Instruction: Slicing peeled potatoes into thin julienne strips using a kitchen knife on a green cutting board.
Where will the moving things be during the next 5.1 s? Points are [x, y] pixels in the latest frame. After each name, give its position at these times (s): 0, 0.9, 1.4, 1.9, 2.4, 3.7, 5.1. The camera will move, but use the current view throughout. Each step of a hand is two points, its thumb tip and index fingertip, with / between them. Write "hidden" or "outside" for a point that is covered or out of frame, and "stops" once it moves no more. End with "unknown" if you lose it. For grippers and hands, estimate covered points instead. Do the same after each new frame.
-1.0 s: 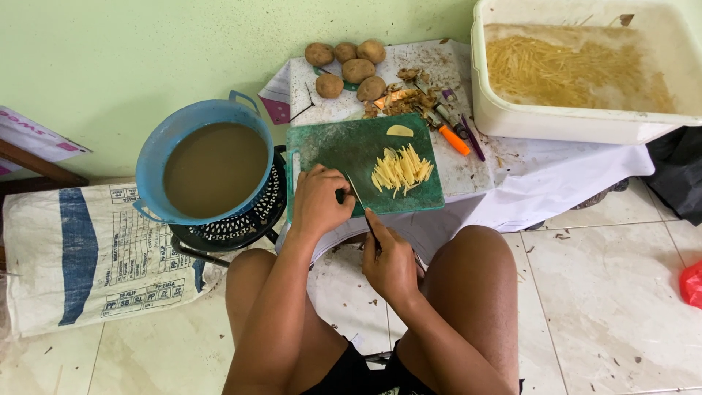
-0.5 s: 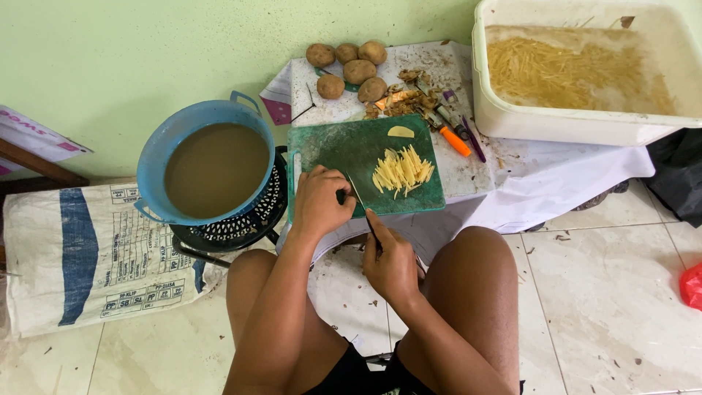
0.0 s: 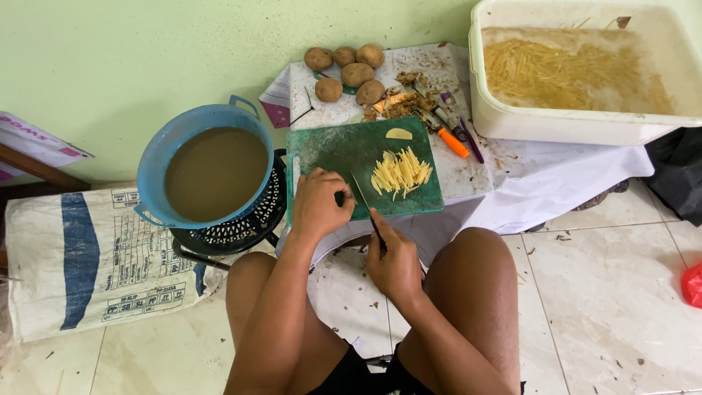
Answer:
black-handled kitchen knife: [367, 207] [380, 198] [382, 203] [380, 203] [363, 206] stops
left hand: [347, 199]/[349, 202] [355, 191]/[358, 189] [379, 189]/[383, 186] [351, 186]/[357, 175] [348, 196]/[345, 197] stops
right hand: [379, 237]/[372, 211] [391, 230]/[381, 205] [390, 229]/[380, 209] [388, 228]/[384, 203] [375, 238]/[371, 212] [372, 242]/[364, 215] [374, 241]/[366, 216]

